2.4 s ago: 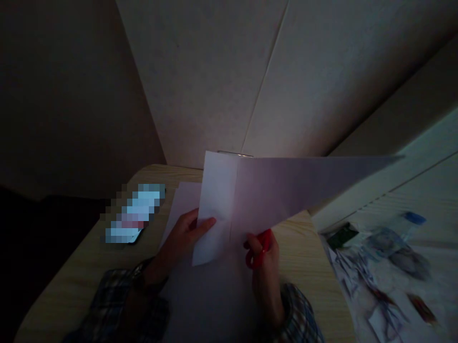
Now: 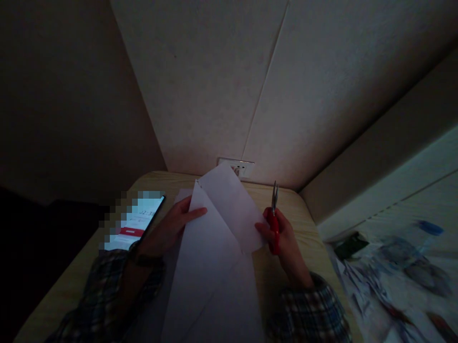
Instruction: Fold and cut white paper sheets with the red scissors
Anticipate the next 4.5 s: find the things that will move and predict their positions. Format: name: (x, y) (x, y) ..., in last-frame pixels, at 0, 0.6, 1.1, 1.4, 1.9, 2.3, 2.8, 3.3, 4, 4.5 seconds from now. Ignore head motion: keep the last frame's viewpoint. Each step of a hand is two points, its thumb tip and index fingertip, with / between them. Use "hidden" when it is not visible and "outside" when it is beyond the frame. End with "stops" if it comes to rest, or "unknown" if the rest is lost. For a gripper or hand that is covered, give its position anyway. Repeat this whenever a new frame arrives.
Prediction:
red-handled scissors: (273, 219) (285, 218) (259, 248) (261, 251) (257, 252) (259, 247) (261, 250) (259, 248) stops
diagonally creased white paper sheet: (211, 242) (212, 232) (202, 219) (199, 220) (202, 219) (204, 222) (202, 226) (206, 231) (207, 225) (205, 226)
left hand: (208, 210)/(210, 199) (208, 216)/(210, 210) (187, 200)/(186, 193) (186, 201)/(182, 189) (192, 204)/(190, 192) (196, 206)/(194, 194) (197, 207)/(196, 194) (204, 214)/(201, 193) (202, 212)/(198, 193) (201, 212)/(197, 192)
right hand: (256, 223)/(265, 219) (271, 218)/(277, 216) (259, 257)/(255, 256) (254, 262)/(251, 265) (249, 254)/(246, 258) (251, 254)/(251, 261) (255, 255)/(250, 264) (252, 249)/(251, 266) (250, 246)/(255, 266) (247, 246)/(251, 264)

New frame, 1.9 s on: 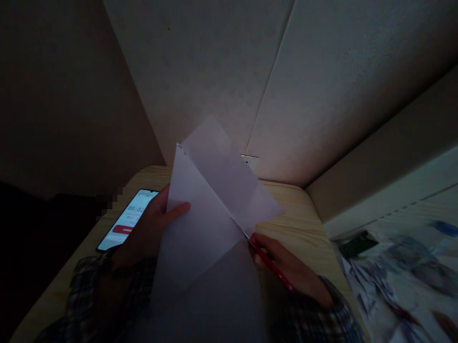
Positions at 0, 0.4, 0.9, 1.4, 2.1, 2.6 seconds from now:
diagonally creased white paper sheet: (203, 219) (205, 222) (203, 227) (207, 231) (208, 225) (207, 226)
left hand: (192, 203)/(190, 189) (196, 205)/(194, 191) (198, 206)/(197, 191) (205, 214)/(202, 191) (203, 212)/(199, 190) (201, 211)/(197, 189)
right hand: (253, 257)/(250, 260) (256, 257)/(256, 264) (260, 258)/(255, 267) (257, 253)/(255, 269) (256, 250)/(261, 270) (252, 250)/(255, 268)

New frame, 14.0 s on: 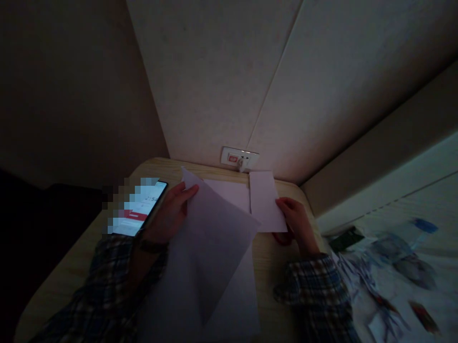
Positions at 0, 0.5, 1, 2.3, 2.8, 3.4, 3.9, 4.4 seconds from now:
diagonally creased white paper sheet: (216, 236) (222, 232) (241, 195) (230, 186) (245, 183) (236, 224) (233, 211) (234, 215)
left hand: (200, 188)/(203, 183) (201, 186)/(202, 180) (233, 228)/(214, 179) (211, 203)/(210, 194) unknown
right hand: (278, 199)/(274, 202) (252, 213)/(255, 227) (269, 202)/(265, 211) (278, 207)/(270, 190) (268, 206)/(263, 206) (269, 208)/(268, 217) (267, 212)/(263, 211) (265, 215)/(267, 223)

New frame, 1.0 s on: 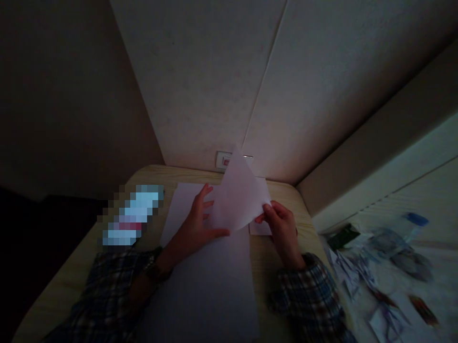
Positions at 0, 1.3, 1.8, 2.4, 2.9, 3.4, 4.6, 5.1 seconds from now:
diagonally creased white paper sheet: (236, 198) (225, 191) (240, 187) (233, 228) (229, 215) (230, 219) (235, 290) (236, 236)
left hand: (230, 231)/(209, 184) (207, 208)/(205, 199) unknown
right hand: (264, 204)/(260, 214) (273, 209)/(265, 193) (263, 208)/(259, 208) (264, 210)/(264, 219) (262, 214)/(259, 213) (261, 218)/(263, 225) (265, 240)/(270, 257) unknown

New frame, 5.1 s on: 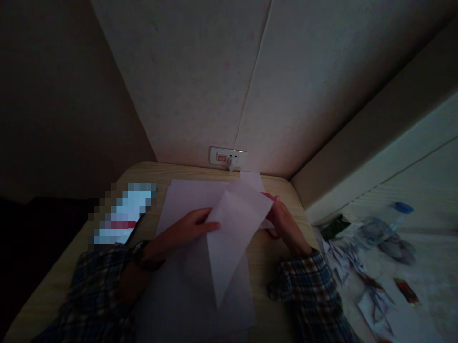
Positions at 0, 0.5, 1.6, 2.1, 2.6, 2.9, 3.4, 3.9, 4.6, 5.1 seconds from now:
diagonally creased white paper sheet: (230, 231) (221, 215) (217, 239) (209, 231) (209, 228) (209, 232) (210, 245) (213, 253) (211, 233) (211, 224)
left hand: (223, 225)/(228, 220) (215, 206)/(214, 198) (213, 206)/(211, 206) (202, 199)/(202, 200) (199, 197)/(201, 199) (203, 199)/(203, 202) (205, 200)/(206, 200) (211, 206)/(210, 207) (205, 200)/(207, 204) (203, 198)/(203, 208)

